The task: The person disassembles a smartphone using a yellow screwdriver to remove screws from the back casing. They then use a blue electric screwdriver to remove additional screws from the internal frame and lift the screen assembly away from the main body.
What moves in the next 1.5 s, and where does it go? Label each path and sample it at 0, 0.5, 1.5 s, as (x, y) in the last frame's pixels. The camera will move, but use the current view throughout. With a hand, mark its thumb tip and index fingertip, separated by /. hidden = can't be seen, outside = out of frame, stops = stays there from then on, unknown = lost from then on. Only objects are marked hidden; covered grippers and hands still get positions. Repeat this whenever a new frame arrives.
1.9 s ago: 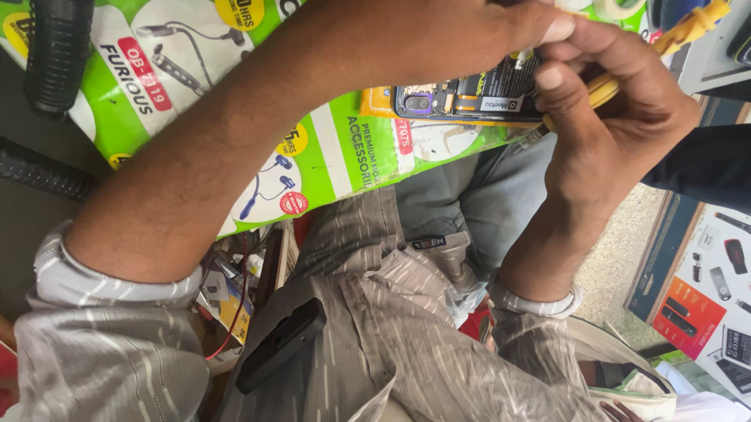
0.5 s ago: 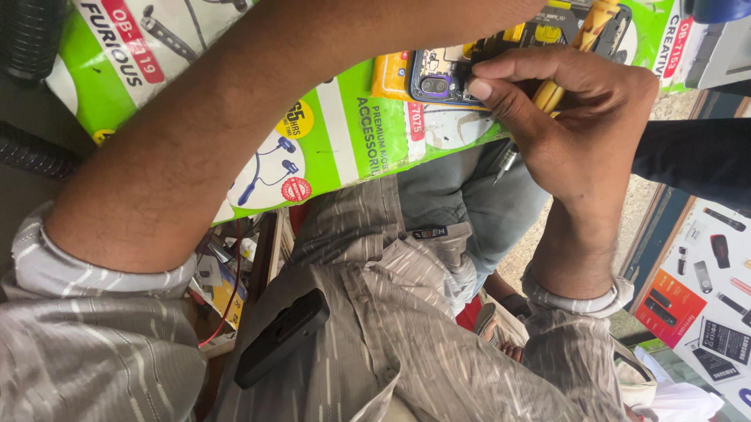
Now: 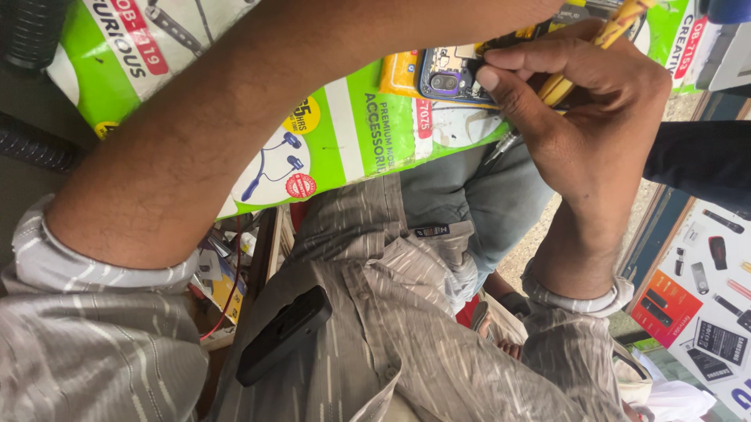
yellow screwdriver: (561, 83) (602, 100) (661, 146)
right hand: (488, 79)/(496, 59) (538, 89)/(557, 67) (547, 80)/(584, 71)

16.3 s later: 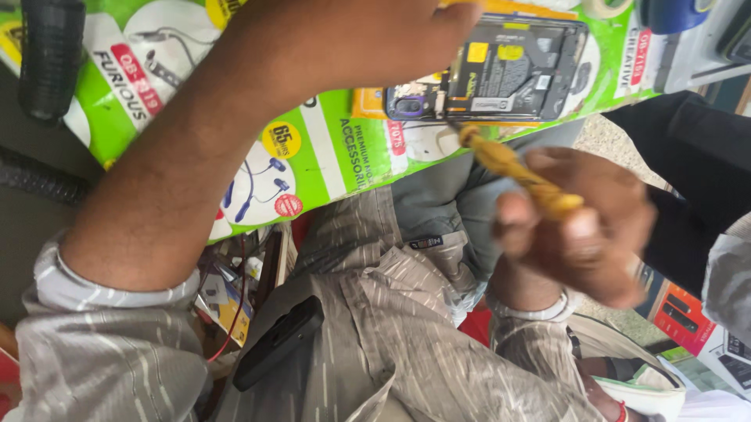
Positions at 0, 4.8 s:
left hand: (460, 16)/(431, 3) outside
right hand: (488, 203)/(533, 196) (559, 58)/outside

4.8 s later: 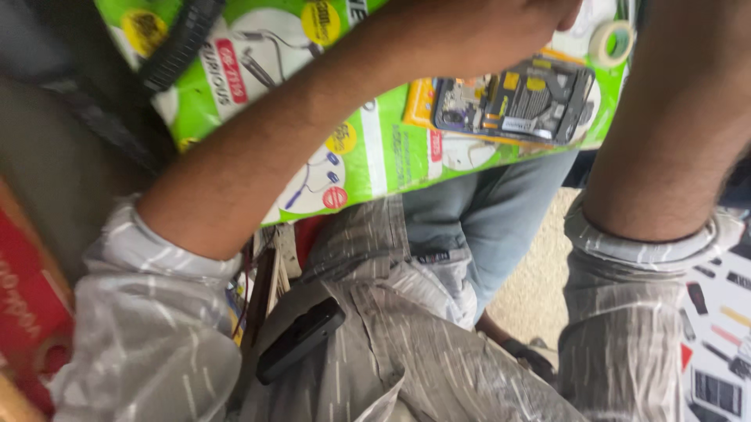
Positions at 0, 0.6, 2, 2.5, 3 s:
left hand: (551, 17)/(546, 19) (567, 44)/(580, 10) (493, 96)/(487, 96) unknown
right hand: (624, 106)/outside outside (552, 74)/(696, 65) (545, 82)/(688, 71) (551, 94)/(685, 79)

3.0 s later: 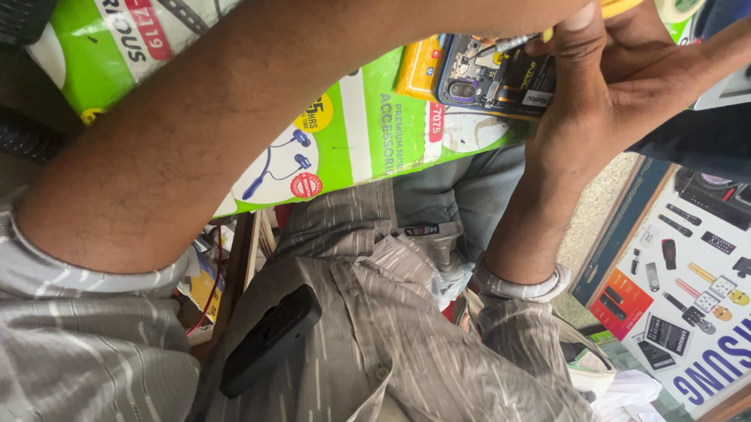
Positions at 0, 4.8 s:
yellow screwdriver: (608, 7) (587, 72)
left hand: (473, 46)/(476, 35) outside
right hand: (570, 21)/outside (542, 118)/outside

